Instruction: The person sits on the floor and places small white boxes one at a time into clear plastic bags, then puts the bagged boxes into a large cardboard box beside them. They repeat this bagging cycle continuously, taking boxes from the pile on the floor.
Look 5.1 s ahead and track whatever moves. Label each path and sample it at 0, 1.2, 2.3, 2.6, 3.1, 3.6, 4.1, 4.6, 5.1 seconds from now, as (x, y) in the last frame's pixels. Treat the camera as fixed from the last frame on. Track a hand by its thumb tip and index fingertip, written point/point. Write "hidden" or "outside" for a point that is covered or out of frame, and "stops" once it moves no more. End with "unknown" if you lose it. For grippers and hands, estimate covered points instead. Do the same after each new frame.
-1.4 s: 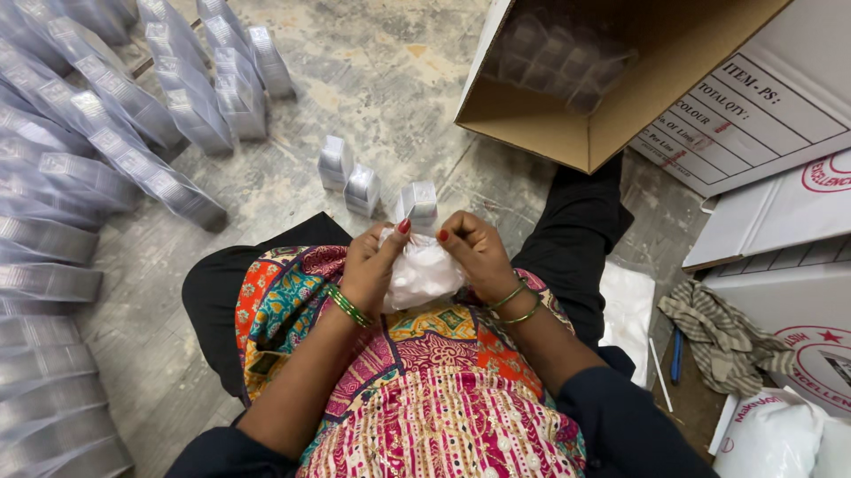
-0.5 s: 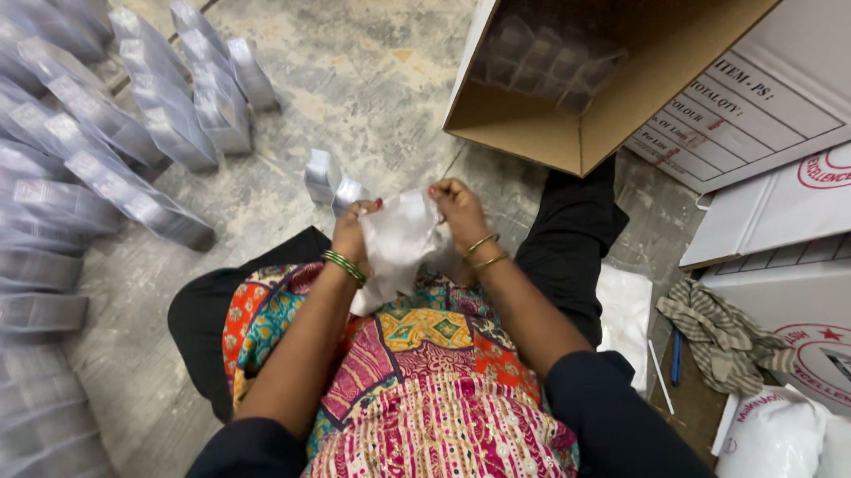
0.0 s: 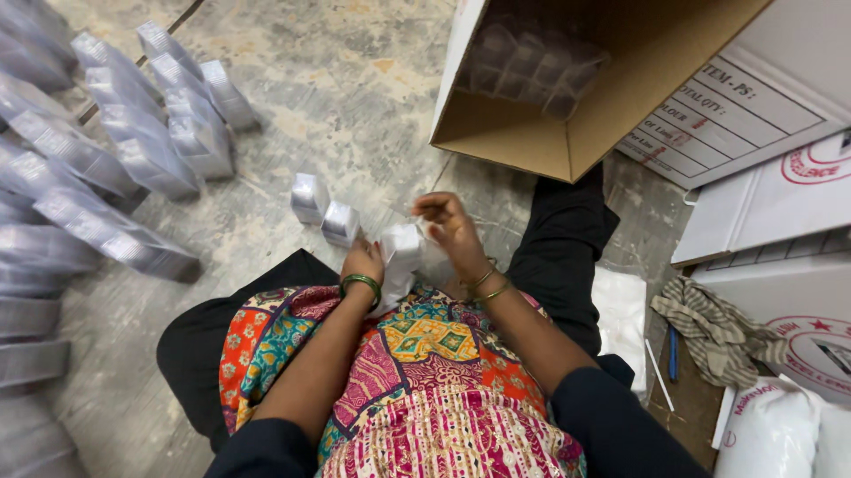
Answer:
stack of clear plastic boxes: (402, 252) (513, 90) hidden hidden hidden hidden hidden hidden hidden
stack of clear plastic boxes: (340, 223) (340, 223) (340, 223) (344, 222) (374, 232) (374, 232) (374, 232) (374, 232) (393, 258)
bunch of clear plastic bags: (391, 284) (401, 299) (404, 306) (401, 303) (388, 273) (383, 280) (399, 304) (381, 266) (395, 285)
left hand: (376, 240)/(369, 243) (386, 271)/(387, 263) (390, 280)/(394, 277) (387, 276)/(391, 271) (353, 231)/(368, 217) (368, 251)/(372, 248) (378, 263)/(388, 272) (365, 208)/(363, 212) (372, 258)/(372, 256)
right hand: (420, 232)/(421, 209) (463, 152)/(505, 136) (377, 239)/(388, 197) (350, 240)/(355, 201) (421, 229)/(422, 204) (399, 243)/(405, 248) (411, 276)/(409, 282) (406, 211)/(400, 210) (348, 209)/(355, 170)

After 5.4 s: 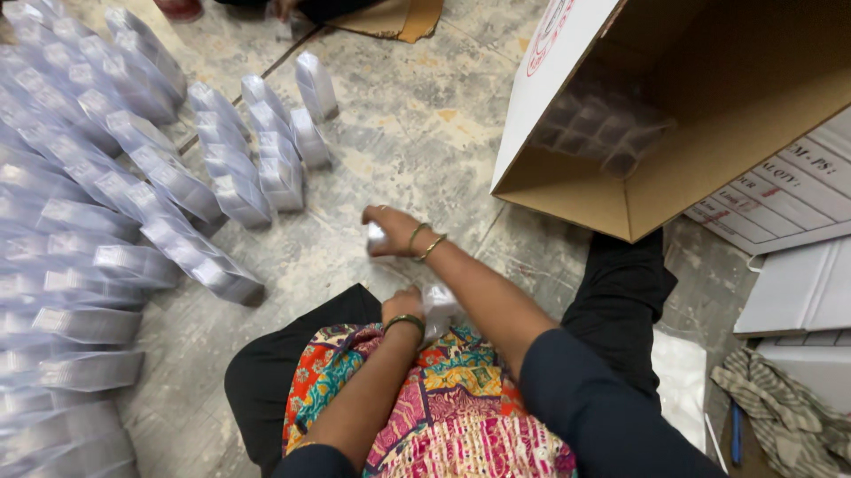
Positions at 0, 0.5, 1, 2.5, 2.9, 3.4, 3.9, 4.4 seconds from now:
stack of clear plastic boxes: (437, 303) (437, 298) (441, 287) (446, 288) (446, 288) (446, 288) (444, 292) (439, 291)
stack of clear plastic boxes: (378, 238) (465, 254) (489, 236) (451, 265) (451, 265) (451, 265) (450, 271) (439, 272)
bunch of clear plastic bags: (435, 323) (430, 320) (431, 317) (443, 335) (441, 343) (425, 303) (418, 316) (428, 331)
left hand: (414, 296)/(413, 291) (413, 295)/(409, 282) (425, 307)/(418, 277) (423, 292)/(432, 298) (422, 293)/(434, 303) (410, 249)/(410, 257) (405, 270)/(398, 273) (417, 293)/(417, 271)
right hand: (371, 252)/(364, 218) (449, 269)/(464, 231) (470, 268)/(478, 239) (466, 286)/(471, 299) (461, 307)/(458, 313) (453, 251)/(451, 247) (426, 291)/(443, 249) (418, 296)/(436, 268)

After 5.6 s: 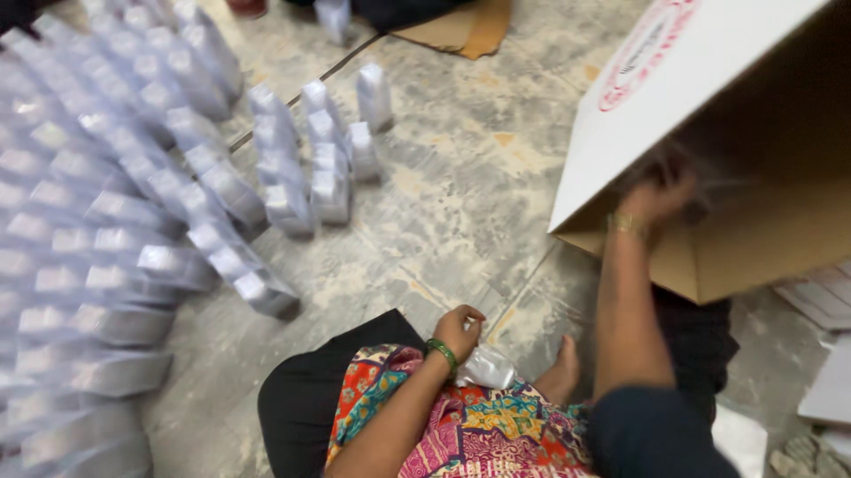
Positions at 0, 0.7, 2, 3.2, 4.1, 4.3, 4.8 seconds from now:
stack of clear plastic boxes: (266, 293) (267, 282) (407, 255) (407, 255) (424, 286) (428, 292) (433, 297)
stack of clear plastic boxes: (363, 151) (363, 151) (363, 151) (363, 151) (363, 151) (363, 151) (467, 233)
bunch of clear plastic bags: (487, 368) hidden (463, 314) (436, 346) (422, 311) (425, 312) (430, 312)
left hand: (476, 323)/(479, 320) (491, 325)/(491, 321) (457, 276)/(457, 280) (416, 300)/(415, 314) (401, 269)/(395, 270) (405, 283)/(396, 275) (414, 282)/(411, 275)
right hand: (650, 153)/(671, 154) (264, 306)/(286, 259) (475, 271)/(481, 283) (469, 313)/(463, 314) (424, 225)/(436, 205) (364, 172)/(382, 115) (457, 255)/(471, 218)

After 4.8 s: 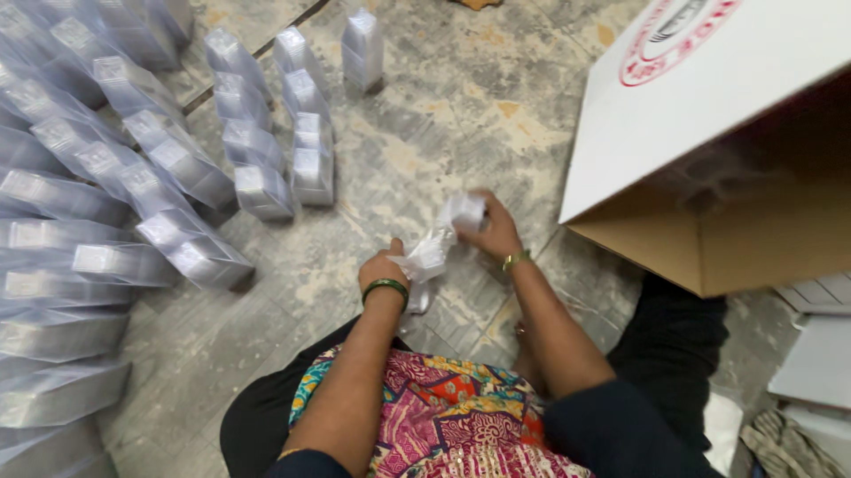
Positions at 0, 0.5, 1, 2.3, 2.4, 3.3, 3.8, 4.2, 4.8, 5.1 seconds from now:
stack of clear plastic boxes: (422, 276) (406, 266) (408, 252) (419, 262) (419, 262) (419, 262) (418, 253) (409, 272) (619, 194) (650, 168)
stack of clear plastic boxes: (463, 214) (463, 216) (419, 224) (426, 235) (426, 235) (426, 235) (428, 226) (412, 253) (693, 159) (677, 137)
bunch of clear plastic bags: (416, 289) (394, 282) (376, 276) (419, 317) (423, 319) (399, 272) (380, 282) (391, 324) (398, 322) (395, 329)
left hand: (400, 259)/(395, 251) (382, 252)/(381, 242) (362, 232)/(350, 226) (393, 272)/(406, 283) (391, 276)/(412, 286) (391, 214)/(383, 227) (367, 234)/(361, 231) (390, 288)/(389, 252) (400, 285)/(405, 271) (398, 289)/(402, 277)
right hand: (447, 232)/(462, 193) (436, 248)/(451, 202) (409, 256)/(426, 196) (441, 275)/(441, 277) (444, 272)/(444, 277) (435, 211)/(427, 215) (406, 254)/(420, 208) (394, 279)/(407, 250) (570, 209)/(604, 199) (629, 158)/(676, 157)

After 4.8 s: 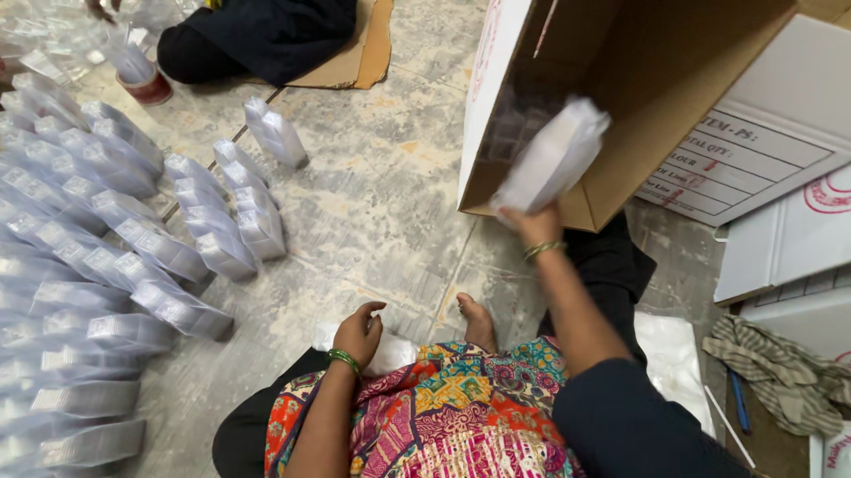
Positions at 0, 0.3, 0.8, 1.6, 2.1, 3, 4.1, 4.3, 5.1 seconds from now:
stack of clear plastic boxes: (532, 183) (551, 157) hidden hidden hidden hidden hidden hidden hidden
stack of clear plastic boxes: (262, 232) (262, 232) (262, 232) (276, 241) (358, 274) (384, 272) (390, 294) stops
stack of clear plastic boxes: (254, 203) (254, 203) (254, 203) (263, 212) (350, 247) (372, 245) stops
bunch of clear plastic bags: (386, 352) (386, 360) (387, 369) (381, 351) (399, 346) (387, 332) (400, 337) (401, 335) (419, 337)
left hand: (378, 318)/(380, 305) (378, 322)/(381, 312) (393, 328)/(395, 322) (435, 313)/(432, 308) (441, 318)/(443, 317) (375, 291)/(388, 284) (380, 310)/(384, 309) (379, 308)/(386, 311) (391, 309)/(410, 315)
right hand: (500, 209)/(527, 193) (533, 155)/(570, 142) (536, 106)/(555, 100) (283, 259)/(259, 224) (370, 287)/(355, 258) (385, 291)/(399, 255) (405, 303)/(411, 306) (411, 300)/(416, 304) (437, 289)/(435, 295)

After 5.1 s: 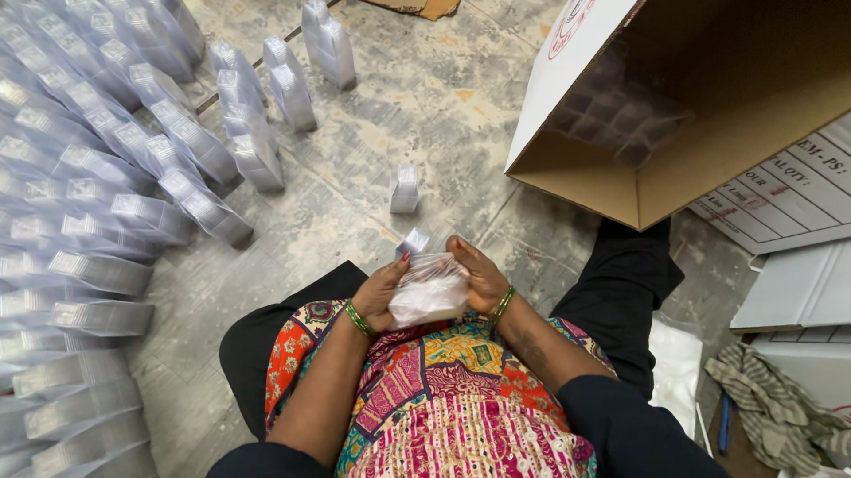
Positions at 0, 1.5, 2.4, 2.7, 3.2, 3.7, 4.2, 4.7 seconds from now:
stack of clear plastic boxes: (414, 244) (412, 267) (405, 264) (413, 244) stops
stack of clear plastic boxes: (406, 190) (409, 199) (417, 231) (414, 224) stops
bunch of clear plastic bags: (428, 291) (399, 294) (397, 282) (382, 262) (410, 280) (411, 287) stops
left hand: (407, 257)/(424, 268) (393, 259)/(388, 251) (380, 241)/(373, 241) (352, 216)/(366, 217) (376, 243)/(392, 231) (389, 248)/(400, 262) (394, 249)/(398, 268) (391, 255)/(399, 269)
right hand: (457, 249)/(453, 254) (390, 220)/(404, 183) (412, 262)/(411, 221) (432, 258)/(438, 215) (422, 250)/(423, 253) (431, 250)/(435, 255) (408, 269)/(408, 266) (434, 248)/(428, 258)

